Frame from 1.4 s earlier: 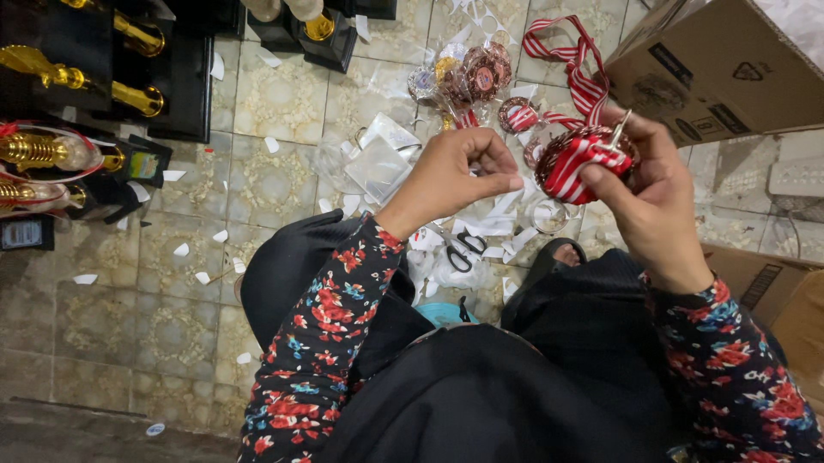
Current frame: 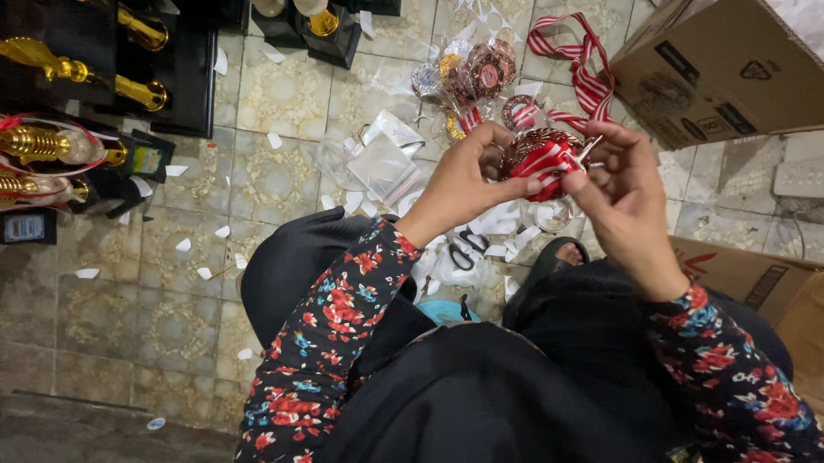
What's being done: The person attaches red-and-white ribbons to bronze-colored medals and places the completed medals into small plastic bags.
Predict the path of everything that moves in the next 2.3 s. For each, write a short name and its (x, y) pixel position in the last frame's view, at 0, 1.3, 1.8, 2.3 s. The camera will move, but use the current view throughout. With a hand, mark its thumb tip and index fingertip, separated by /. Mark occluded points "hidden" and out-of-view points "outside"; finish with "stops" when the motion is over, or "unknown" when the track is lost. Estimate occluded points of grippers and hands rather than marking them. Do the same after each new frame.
bronze medal with red-and-white ribbon in a clear plastic bag: (543, 163) (528, 186) (522, 189) (528, 183)
left hand: (542, 185)/(520, 147) (540, 179)/(541, 132) (527, 160)/(534, 147) (518, 150)/(523, 135)
right hand: (563, 179)/(598, 126) (547, 188)/(549, 181) (539, 178)/(565, 150) (580, 157)/(561, 135)

